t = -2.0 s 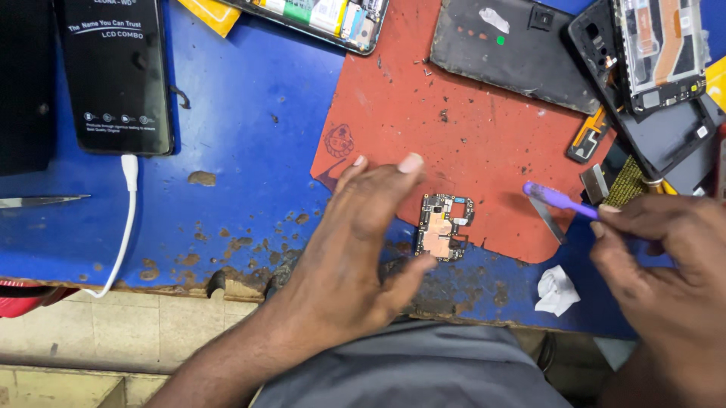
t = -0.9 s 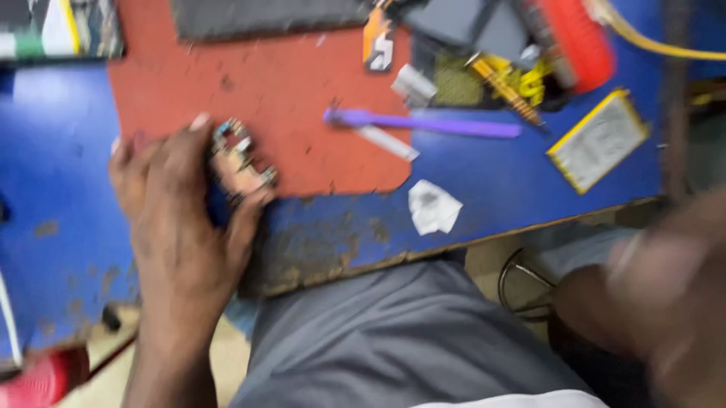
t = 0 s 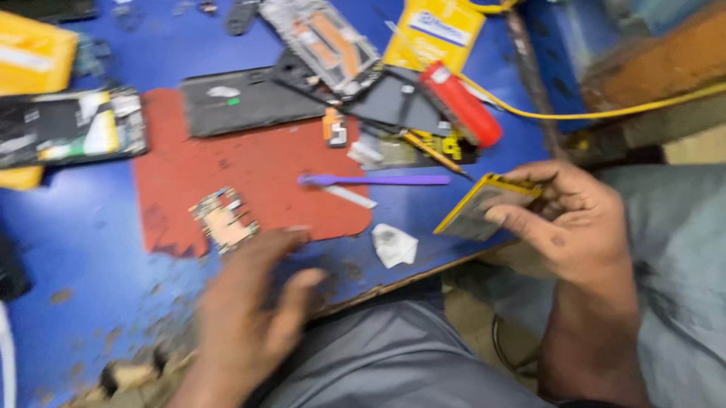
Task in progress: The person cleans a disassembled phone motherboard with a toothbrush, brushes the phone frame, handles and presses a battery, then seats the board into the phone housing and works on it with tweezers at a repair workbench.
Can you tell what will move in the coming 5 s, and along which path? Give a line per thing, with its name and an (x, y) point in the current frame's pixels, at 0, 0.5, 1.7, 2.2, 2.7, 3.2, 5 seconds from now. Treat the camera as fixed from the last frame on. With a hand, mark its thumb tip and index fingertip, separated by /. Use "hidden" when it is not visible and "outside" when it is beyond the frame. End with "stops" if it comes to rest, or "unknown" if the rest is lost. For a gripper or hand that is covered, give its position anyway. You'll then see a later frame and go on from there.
silver phone battery with yellow edges: (485, 207) (358, 248) (344, 233) (334, 227) (329, 230) (335, 253) hidden
left hand: (317, 273)/(297, 234) (341, 270)/(344, 274) (343, 270)/(342, 274) (332, 263)/(336, 262) (325, 274)/(331, 274) (328, 289)/(311, 290) (302, 387)/(307, 390)
right hand: (492, 213)/(500, 174) (366, 247)/(356, 181) (363, 257)/(352, 186) (359, 260)/(346, 199) (355, 261)/(346, 198) (359, 218)/(357, 204) unknown

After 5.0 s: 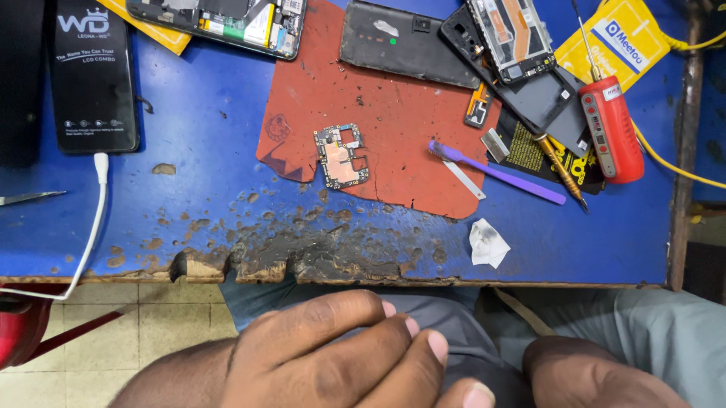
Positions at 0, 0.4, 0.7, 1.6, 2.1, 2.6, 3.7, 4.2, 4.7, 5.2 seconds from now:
silver phone battery with yellow edges: hidden (424, 204) (422, 204) (430, 196) (433, 192) (432, 188) (434, 191) (436, 191) (439, 181) (445, 188)
left hand: (441, 350)/(464, 356) (415, 235)/(414, 218) (420, 229)/(422, 225) (413, 181)/(397, 178) (428, 183)/(413, 192) (435, 195)/(428, 186) (430, 213)/(426, 199) (421, 223)/(396, 231) (419, 229)/(388, 243) (414, 231)/(384, 249)

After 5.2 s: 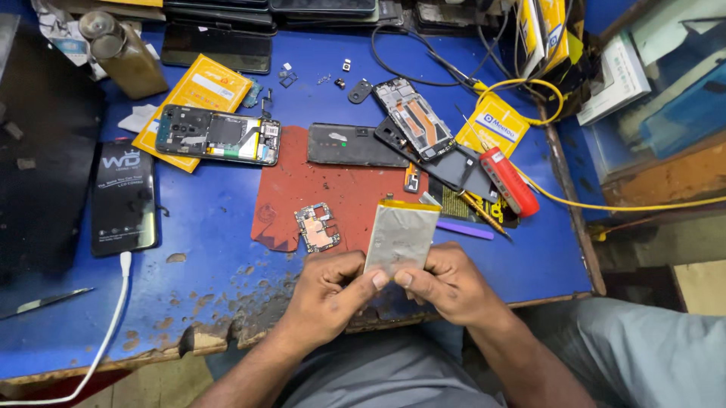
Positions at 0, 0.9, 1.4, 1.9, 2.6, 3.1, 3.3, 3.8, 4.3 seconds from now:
silver phone battery with yellow edges: (400, 239) (376, 240) (386, 235) (382, 237) (389, 236) (441, 203) (478, 203) (505, 213) hidden
left hand: (382, 275)/(362, 296) (375, 236)/(374, 244) (384, 256)/(387, 255) (381, 260)/(386, 260) (384, 251)/(380, 239) (438, 215)/(429, 215) (474, 209)/(471, 210) (510, 229)/(514, 220) (304, 203)/(302, 185)
right hand: (405, 275)/(395, 283) (390, 268)/(388, 268) (399, 259)/(400, 262) (398, 259)/(391, 255) (400, 244)/(400, 243) (450, 210)/(446, 210) (503, 211)/(479, 196) (517, 217)/(497, 204) (607, 224)/(605, 209)

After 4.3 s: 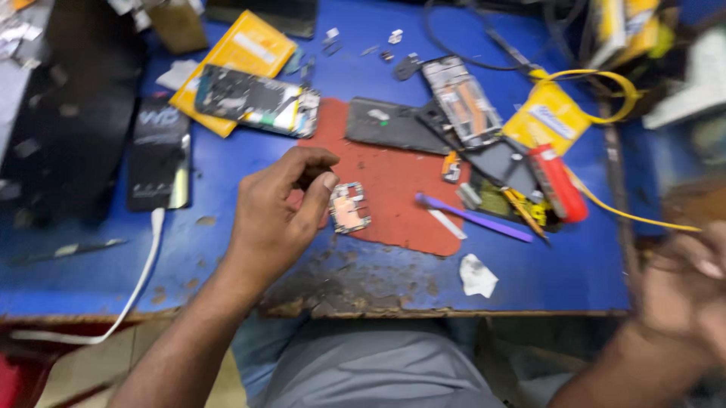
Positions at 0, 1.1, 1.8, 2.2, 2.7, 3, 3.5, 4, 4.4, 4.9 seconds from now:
small phone motherboard with copper shield: (348, 207) (330, 170) (366, 122) (370, 129) (380, 136) (388, 157) (410, 176) (397, 162) (399, 178) (397, 175)
purple toothbrush: (474, 219) (518, 156) (470, 89) (459, 102) (447, 109) (449, 100) (437, 140) (468, 117) (447, 120) (465, 114)
left hand: (339, 181)/(338, 163) (289, 152)/(340, 128) (328, 110)/(377, 88) (334, 118)/(384, 96) (348, 121)/(391, 106) (362, 125)/(397, 120) (384, 151)/(404, 159) (372, 138)/(397, 138) (374, 144)/(402, 152) (371, 144)/(402, 153)
right hand: (661, 242)/(662, 225) (514, 170)/(521, 159) (466, 124)/(479, 109) (456, 138)/(467, 122) (446, 141)/(455, 129) (451, 134)/(457, 122) (460, 154)/(453, 144) (490, 132)/(492, 136) (451, 147)/(443, 138) (464, 145)/(455, 140)

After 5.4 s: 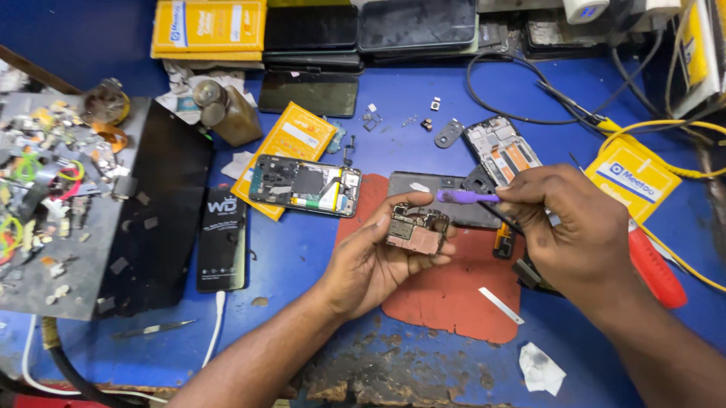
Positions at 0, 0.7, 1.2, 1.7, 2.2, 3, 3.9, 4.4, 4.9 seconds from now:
small phone motherboard with copper shield: (416, 230) (436, 263) (441, 267) (416, 237) (417, 231) (427, 249) (397, 217) (407, 226) (413, 235)
purple toothbrush: (510, 199) (502, 247) (515, 231) (557, 232) (533, 211) (546, 200) (466, 230) (472, 232) (475, 236)
left hand: (383, 211)/(428, 199) (412, 244)/(444, 219) (417, 246)/(448, 224) (384, 216)/(427, 199) (389, 248)/(427, 189) (400, 263)/(450, 218) (388, 249)/(413, 186) (392, 254)/(414, 188) (397, 260)/(413, 191)
right hand: (507, 196)/(517, 194) (460, 262)/(448, 240) (469, 247)/(466, 242) (516, 248)/(522, 227) (514, 217)/(523, 202) (540, 204)/(532, 202) (462, 235)/(469, 229) stops

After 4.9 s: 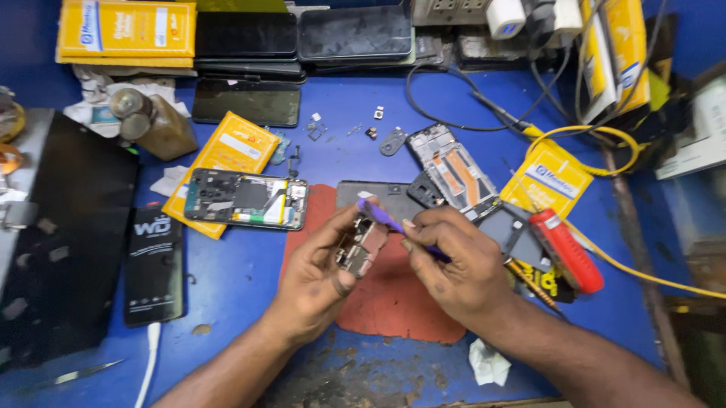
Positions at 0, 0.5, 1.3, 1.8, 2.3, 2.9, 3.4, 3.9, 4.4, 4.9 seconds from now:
small phone motherboard with copper shield: (362, 245) (361, 242) (368, 247) (365, 246) (368, 249) (342, 233) (346, 236) (357, 245) (304, 213) (313, 213)
purple toothbrush: (422, 241) (420, 238) (420, 238) (423, 240) (423, 242) (423, 241) (424, 243) (424, 242) (439, 223) (442, 222)
left hand: (346, 272)/(360, 200) (343, 273)/(361, 196) (348, 274)/(364, 198) (348, 276)/(359, 199) (350, 278)/(361, 199) (345, 277)/(358, 197) (347, 279)/(359, 200) (348, 282)/(361, 200) (269, 250)/(323, 167) (277, 247)/(332, 171)
right hand: (410, 243)/(418, 237) (410, 240)/(418, 233) (409, 242)/(417, 235) (408, 241)/(416, 236) (408, 241)/(418, 236) (409, 242)/(416, 237) (409, 242)/(416, 235) (413, 242)/(420, 236) (433, 230)/(441, 219) (437, 226)/(444, 213)

